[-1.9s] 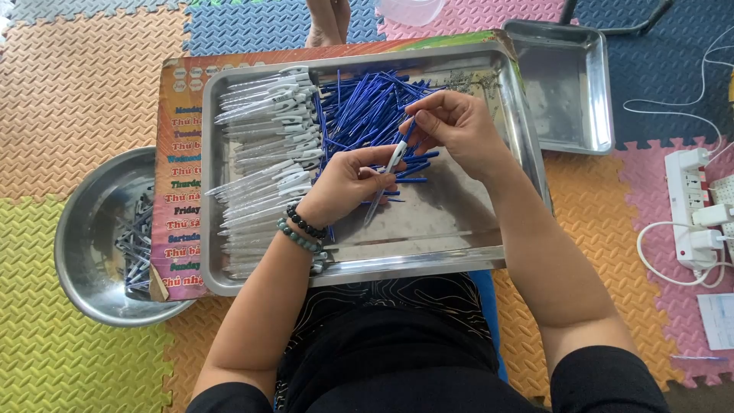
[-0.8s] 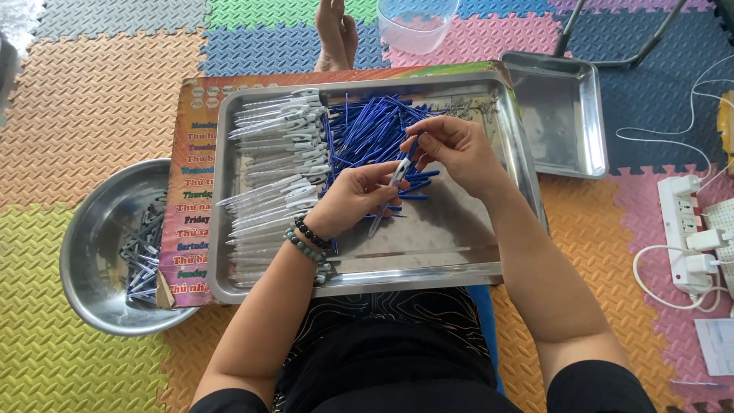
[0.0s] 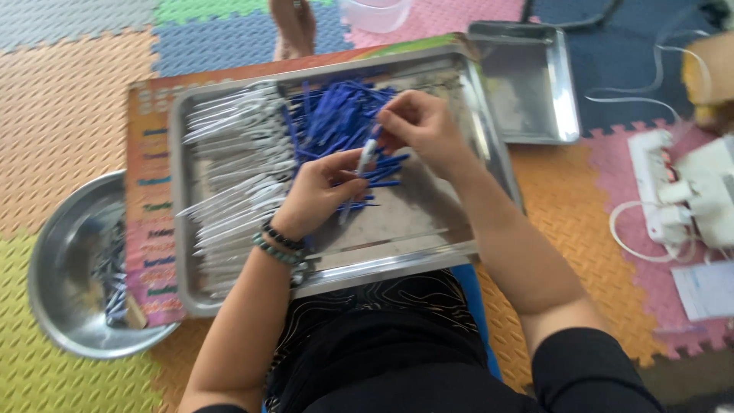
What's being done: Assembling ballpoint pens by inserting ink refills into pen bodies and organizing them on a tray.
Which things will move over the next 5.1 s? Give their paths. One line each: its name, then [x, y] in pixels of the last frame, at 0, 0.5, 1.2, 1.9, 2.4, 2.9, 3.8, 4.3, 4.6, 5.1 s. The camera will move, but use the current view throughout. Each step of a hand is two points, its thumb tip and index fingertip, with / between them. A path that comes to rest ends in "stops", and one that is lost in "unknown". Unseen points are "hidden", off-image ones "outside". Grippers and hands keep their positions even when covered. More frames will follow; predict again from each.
left hand: [363, 188]/[367, 150] [359, 192]/[362, 152] [363, 193]/[360, 139] [365, 189]/[358, 135] [368, 188]/[368, 138] [368, 186]/[372, 148] [362, 183]/[369, 150] stops
right hand: [382, 114]/[384, 112] [383, 117]/[378, 112] [396, 107]/[402, 60] outside/[733, 66] [370, 123]/[366, 109] [378, 124]/[373, 109] [383, 131]/[381, 130] [378, 135]/[385, 144] stops

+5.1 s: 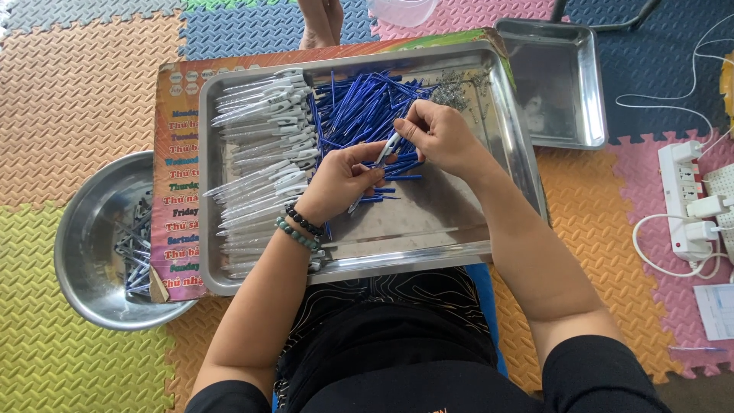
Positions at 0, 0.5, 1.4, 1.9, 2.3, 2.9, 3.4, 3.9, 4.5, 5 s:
clear pen body with white clip: [377, 168] [378, 170] [378, 174] [227, 185] [111, 193] hidden hidden hidden hidden hidden
clear pen body with white clip: hidden hidden hidden hidden hidden hidden [355, 129] [374, 168] [375, 172] [370, 162]
left hand: [377, 176]/[387, 144] [380, 176]/[389, 142] [383, 180]/[393, 148] [302, 143]/[270, 70] [116, 209]/[106, 180] [301, 163]/[312, 149] [363, 118]/[370, 97] [381, 151]/[383, 124] [381, 165]/[384, 129] [374, 153]/[371, 113]
right hand: [397, 121]/[408, 136] [399, 124]/[402, 128] [392, 122]/[411, 144] [489, 103]/[485, 99] [476, 117]/[480, 117] [432, 105]/[426, 92] [409, 96]/[408, 86] [390, 112]/[395, 102] [388, 118]/[394, 114] [423, 105]/[422, 102]

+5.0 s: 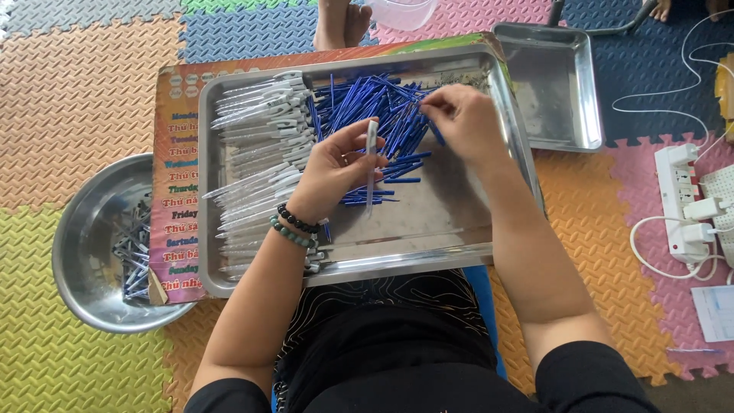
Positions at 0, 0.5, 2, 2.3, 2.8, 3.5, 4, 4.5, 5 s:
left hand: [374, 157]/[372, 117] [365, 146]/[355, 108] [376, 172]/[384, 133] [376, 171]/[384, 132] [381, 178]/[390, 136] [378, 165]/[378, 122] [376, 161]/[374, 123] [380, 169]/[383, 134] [378, 171]/[384, 138]
right hand: [423, 110]/[421, 108] [445, 100]/[444, 97] [406, 115]/[406, 113] [398, 123]/[404, 120] [409, 106]/[416, 86] [421, 110]/[424, 108] [419, 166]/[419, 157] [403, 123]/[404, 118] [403, 129]/[403, 124]

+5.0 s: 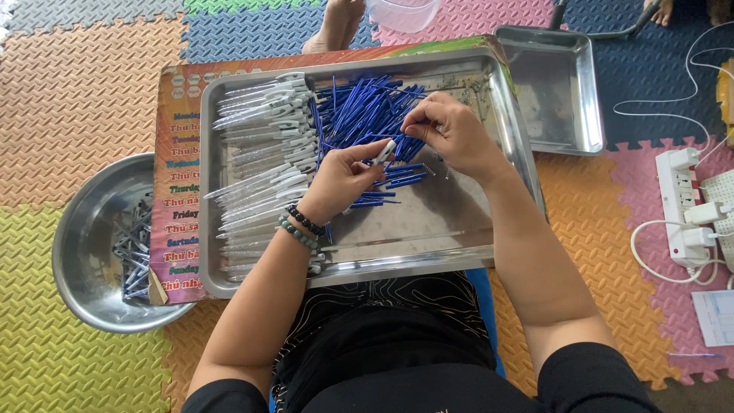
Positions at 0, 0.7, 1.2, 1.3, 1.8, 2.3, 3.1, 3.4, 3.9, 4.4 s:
clear pen body with white clip: [370, 172] [371, 159] [372, 161] [372, 162] [372, 162] [371, 159] [114, 197] hidden hidden hidden
left hand: [379, 173]/[386, 139] [379, 156]/[384, 130] [376, 151]/[386, 132] [374, 151]/[385, 131] [375, 151]/[386, 133] [376, 150]/[386, 129] [114, 205]/[106, 186] [232, 176]/[238, 161] [283, 176]/[283, 170] [397, 164]/[399, 144]
right hand: [404, 131]/[405, 125] [406, 110]/[409, 104] [406, 111]/[406, 110] [403, 113]/[405, 114] [398, 123]/[403, 123] [400, 120]/[401, 116] [446, 153]/[437, 152] [433, 128]/[434, 117] [441, 129]/[441, 115] [413, 111]/[425, 97]

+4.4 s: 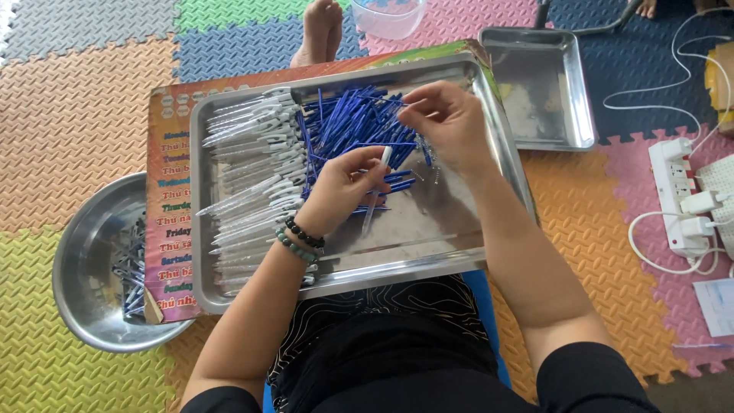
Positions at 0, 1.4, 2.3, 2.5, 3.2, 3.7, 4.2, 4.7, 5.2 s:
clear pen body with white clip: [376, 189] [359, 188] [355, 187] [362, 195] [363, 194] [365, 197] [365, 199] [366, 196] [359, 189]
blue ink refill: hidden hidden hidden [404, 116] [415, 113] [391, 127] [408, 115] [405, 116] hidden
left hand: [383, 170]/[385, 149] [355, 164]/[355, 135] [353, 163]/[354, 137] [367, 177]/[370, 145] [367, 175]/[370, 145] [367, 175]/[371, 150] [371, 181]/[376, 153] [375, 179]/[381, 154] [363, 166]/[368, 140]
right hand: [396, 116]/[407, 102] [407, 140]/[408, 138] [393, 118]/[399, 112] [402, 114]/[406, 101] [423, 96]/[417, 91] [386, 118]/[396, 101] [417, 92]/[427, 77] [416, 96]/[428, 81] [379, 132]/[377, 132]

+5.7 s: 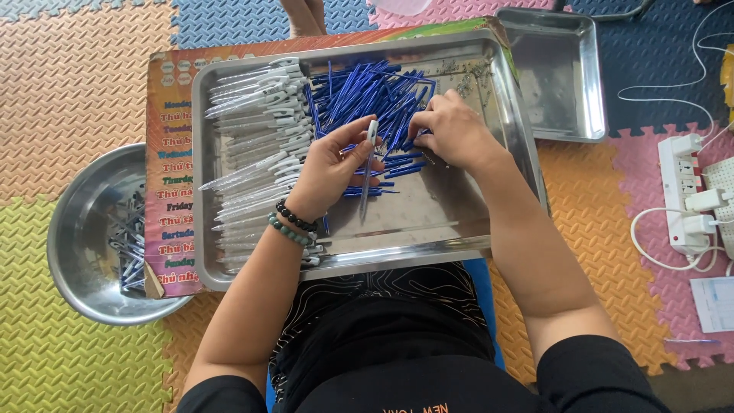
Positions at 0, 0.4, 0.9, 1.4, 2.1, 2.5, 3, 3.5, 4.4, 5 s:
left hand: [368, 145]/[372, 115] [367, 146]/[370, 122] [375, 153]/[381, 132] [379, 154]/[383, 131] [385, 161]/[384, 127] [382, 161]/[387, 130] [381, 158]/[390, 136] stops
right hand: [415, 141]/[415, 134] [414, 134]/[419, 129] [396, 122]/[402, 118] [401, 111]/[407, 112] [399, 113]/[396, 105] [399, 112]/[406, 93] [401, 112]/[397, 104] [400, 104]/[398, 101] [400, 108]/[395, 104] [389, 128]/[393, 131]

